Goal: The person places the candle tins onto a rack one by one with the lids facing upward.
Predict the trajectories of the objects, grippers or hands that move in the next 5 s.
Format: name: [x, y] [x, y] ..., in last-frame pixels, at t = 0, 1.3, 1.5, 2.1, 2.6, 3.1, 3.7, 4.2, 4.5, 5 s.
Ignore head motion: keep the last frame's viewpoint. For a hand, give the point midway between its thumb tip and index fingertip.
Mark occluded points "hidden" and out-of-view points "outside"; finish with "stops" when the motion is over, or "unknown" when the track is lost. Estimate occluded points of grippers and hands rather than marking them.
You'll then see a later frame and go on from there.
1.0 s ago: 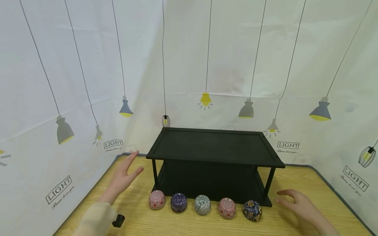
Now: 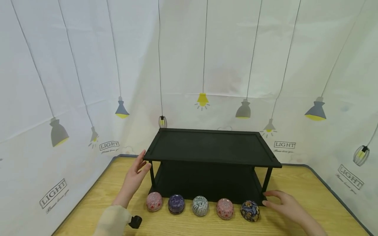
right hand: [259, 194] [247, 199] [245, 201] [245, 203] [246, 203] [245, 205] [245, 206] [246, 204] stops

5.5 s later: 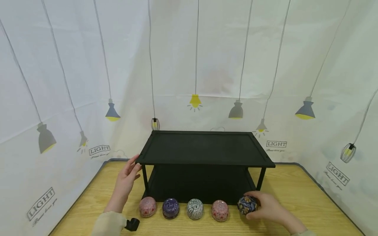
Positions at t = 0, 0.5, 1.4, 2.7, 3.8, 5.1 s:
right hand: [242, 201] [240, 200] [240, 200] [239, 198] [236, 196] [237, 196]

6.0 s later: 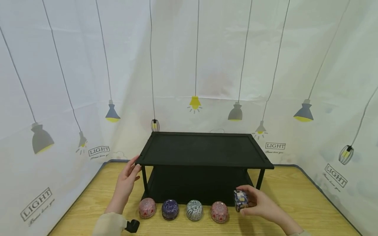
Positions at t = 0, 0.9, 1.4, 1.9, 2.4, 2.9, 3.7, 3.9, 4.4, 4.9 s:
dark blue and yellow patterned candle tin: [242, 201] [241, 198] [241, 198] [240, 197] [240, 197] [240, 196] [240, 194] [240, 194] [240, 193] [238, 191]
right hand: [236, 194] [235, 192] [236, 192] [236, 192] [237, 191] [237, 190] [237, 189] [237, 188] stops

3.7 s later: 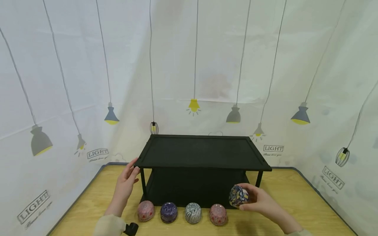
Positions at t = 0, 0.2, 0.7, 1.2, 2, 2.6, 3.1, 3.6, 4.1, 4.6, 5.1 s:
dark blue and yellow patterned candle tin: [239, 196] [239, 196] [238, 195] [236, 193] [236, 190] [236, 189] [233, 188] [230, 186] [227, 185] [227, 183] [225, 181]
right hand: [236, 191] [236, 190] [235, 189] [234, 188] [234, 184] [234, 184] [230, 182] [228, 181] [225, 179] [223, 178] [221, 175]

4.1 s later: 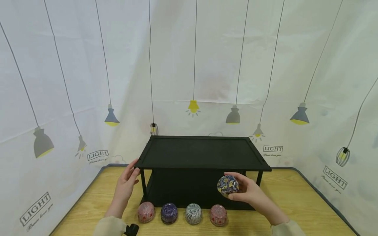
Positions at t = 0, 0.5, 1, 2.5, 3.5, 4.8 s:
dark blue and yellow patterned candle tin: [227, 186] [227, 183] [225, 181] [219, 173] [213, 167] [204, 156]
right hand: [225, 179] [223, 178] [221, 176] [217, 169] [210, 163] [202, 153]

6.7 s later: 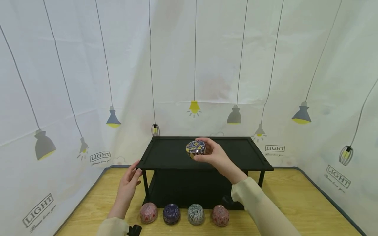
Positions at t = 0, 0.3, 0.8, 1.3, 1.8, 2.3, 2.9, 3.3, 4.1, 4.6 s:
dark blue and yellow patterned candle tin: [196, 149] [193, 148] [190, 147] [186, 147] [180, 147] [179, 147] [174, 149] [171, 149] [169, 151] [167, 152]
right hand: [194, 146] [192, 145] [189, 144] [185, 144] [180, 144] [178, 144] [174, 146] [171, 146] [169, 148] [167, 150]

